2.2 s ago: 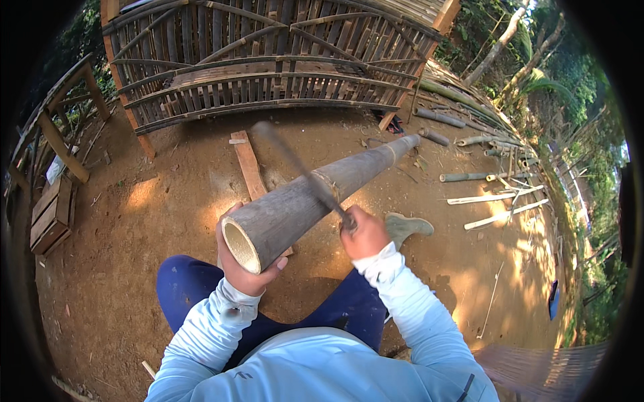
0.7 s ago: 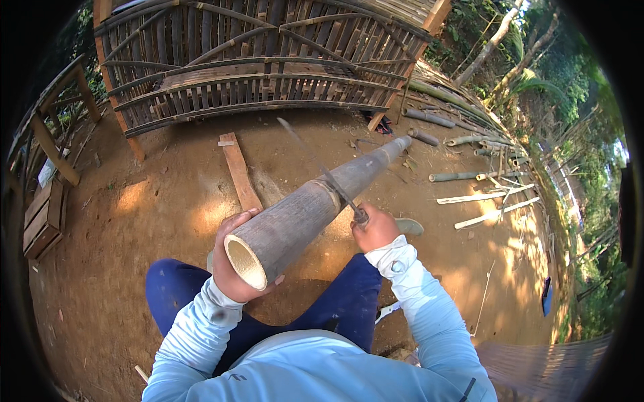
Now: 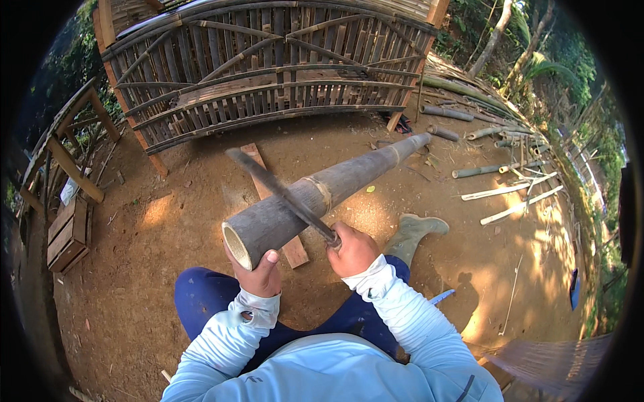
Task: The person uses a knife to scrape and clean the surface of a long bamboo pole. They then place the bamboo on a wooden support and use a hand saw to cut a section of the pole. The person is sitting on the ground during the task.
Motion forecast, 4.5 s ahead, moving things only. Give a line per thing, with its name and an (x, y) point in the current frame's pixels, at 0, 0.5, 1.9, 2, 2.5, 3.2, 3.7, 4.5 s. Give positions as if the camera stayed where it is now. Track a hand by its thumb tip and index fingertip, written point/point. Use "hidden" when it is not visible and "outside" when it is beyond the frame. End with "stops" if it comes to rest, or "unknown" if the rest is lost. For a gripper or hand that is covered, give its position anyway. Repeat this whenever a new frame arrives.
long grey bamboo pole: (324, 189) (328, 194) (342, 213) (341, 212) (342, 213) (321, 184) (320, 196) (331, 206)
machete knife with wooden handle: (285, 197) (320, 178) (334, 188) (328, 185) (352, 181) (366, 181) (297, 198) (318, 206)
left hand: (272, 252)/(237, 222) (291, 264)/(244, 222) (312, 290)/(277, 232) (311, 289)/(276, 231) (310, 292)/(276, 230) (268, 245)/(246, 213) (287, 257)/(242, 216) (300, 271)/(253, 222)
right hand: (335, 240)/(342, 230) (354, 231)/(358, 221) (379, 235)/(380, 226) (379, 234)/(381, 225) (384, 236)/(389, 228) (356, 240)/(365, 236) (349, 244)/(355, 233) (358, 251)/(363, 239)

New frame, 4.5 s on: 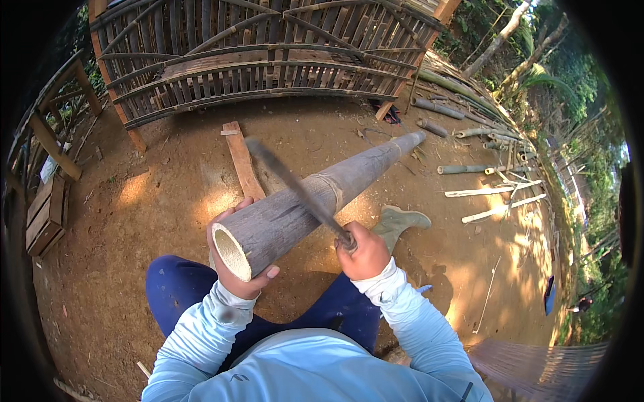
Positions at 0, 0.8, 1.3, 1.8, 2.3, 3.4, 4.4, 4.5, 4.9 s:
long grey bamboo pole: (318, 196) (318, 197) (325, 199) (327, 203) (332, 213) (320, 191) (325, 203) stops
machete knife with wooden handle: (301, 193) (290, 205) (296, 204) (296, 214) (309, 208) (355, 170) (322, 193) (313, 198) (335, 178)
left hand: (280, 266)/(230, 209) (286, 270)/(235, 210) (285, 277)/(238, 214) (290, 281)/(249, 214) (297, 290)/(266, 221) (274, 261)/(232, 194) (288, 269)/(243, 209) stops
right hand: (342, 244)/(348, 232) (349, 242)/(354, 231) (355, 242)/(360, 230) (357, 250)/(362, 238) (367, 247)/(371, 235) (354, 230)/(365, 226) (354, 248)/(361, 237) (352, 245)/(359, 234) (356, 237)/(363, 229)

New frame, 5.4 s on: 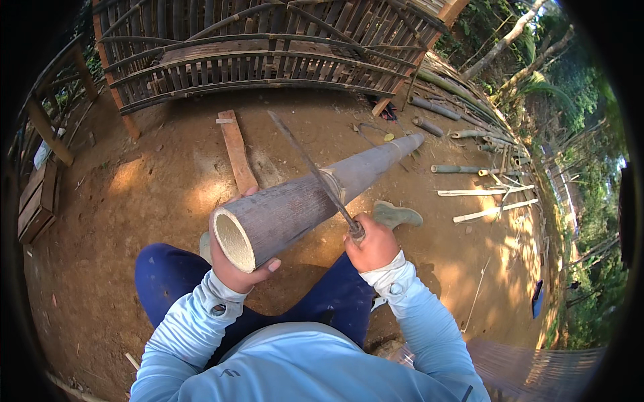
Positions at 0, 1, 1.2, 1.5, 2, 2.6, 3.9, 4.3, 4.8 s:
long grey bamboo pole: (317, 192) (323, 198) (325, 201) (330, 204) (331, 211) (338, 216) (315, 165) (336, 161) (308, 115)
machete knife with wooden handle: (317, 175) (329, 172) (329, 175) (342, 183) (336, 183) (329, 190) (305, 250) (307, 258) (290, 261)
left hand: (282, 263)/(238, 196) (283, 272)/(245, 199) (286, 277)/(254, 202) (290, 283)/(260, 206) (292, 293)/(268, 217) (293, 292)/(272, 222) (207, 207)/(204, 191) (205, 202)/(202, 187) (151, 124)/(154, 114)
right hand: (348, 236)/(354, 225) (361, 232)/(368, 220) (359, 235)/(366, 222) (362, 234)/(368, 220) (364, 240)/(369, 227) (366, 241)/(372, 230) (285, 268)/(288, 267) (277, 277)/(274, 279) (299, 274)/(305, 262)

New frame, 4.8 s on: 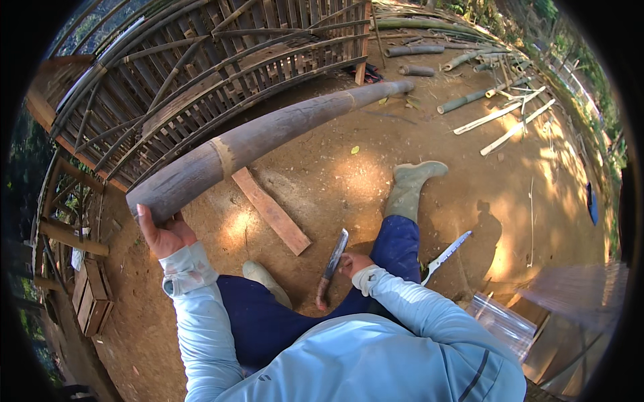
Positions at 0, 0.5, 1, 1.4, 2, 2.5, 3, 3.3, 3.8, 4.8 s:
long grey bamboo pole: (272, 129) (270, 194) (276, 208) (267, 206) (276, 196) (271, 194) (266, 210) (258, 210) stops
left hand: (141, 209)/(144, 195) (163, 278)/(173, 273) (192, 282)/(206, 285) (198, 270)/(208, 273) (200, 266)/(195, 288) (211, 275)/(197, 256) (185, 291)/(171, 276) (207, 275)/(186, 252) (235, 243)/(224, 224) (235, 245)/(225, 227)
right hand: (343, 270)/(346, 256) (414, 268)/(427, 259) (418, 253)/(431, 253) (419, 249)/(431, 250) (418, 250)/(431, 253) (416, 246)/(430, 252) (411, 245)/(427, 249) (412, 246)/(429, 250) (417, 244)/(430, 252) (428, 242)/(431, 252)

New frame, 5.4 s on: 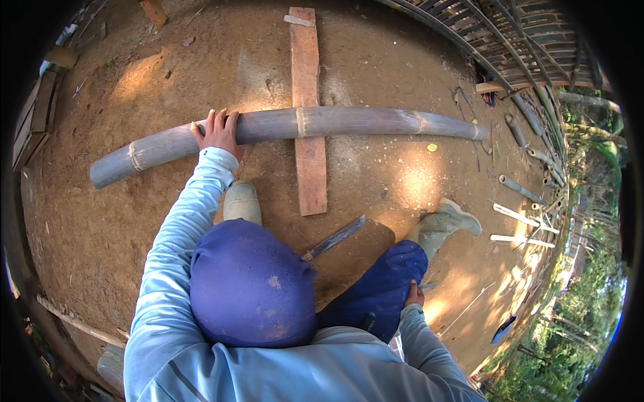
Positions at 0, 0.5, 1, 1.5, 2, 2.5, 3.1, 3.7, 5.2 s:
long grey bamboo pole: (292, 124) (288, 124) (277, 125) (276, 121) (275, 119) (277, 126) (286, 126) (299, 124) (303, 149)
left hand: (238, 151)/(234, 113) (204, 140)/(194, 150) (184, 137)/(192, 134) (181, 133)/(188, 132) (180, 131)/(186, 129) (182, 138)/(190, 137) (181, 142)/(193, 141) (187, 138)/(199, 137) (175, 167)/(185, 166)

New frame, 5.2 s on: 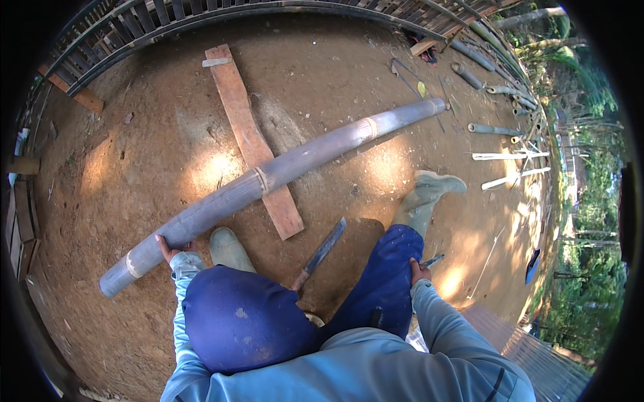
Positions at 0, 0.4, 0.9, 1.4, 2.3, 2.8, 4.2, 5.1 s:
long grey bamboo pole: (266, 178) (266, 178) (269, 179) (273, 194) (260, 170) (258, 173) (277, 185) (306, 177)
left hand: (158, 235)/(167, 231) (158, 235)/(167, 230) (160, 242)/(171, 233) (171, 253)/(182, 246) (152, 206)/(160, 206) (161, 209)/(172, 209) (159, 226)/(167, 224) (106, 247)/(114, 227)
right hand: (412, 259)/(412, 267) (412, 259)/(413, 267) (412, 259)/(413, 267) (413, 259)/(413, 268) (413, 257)/(414, 266) (415, 257)/(414, 266) (347, 153)/(341, 159) (407, 161)/(380, 149)

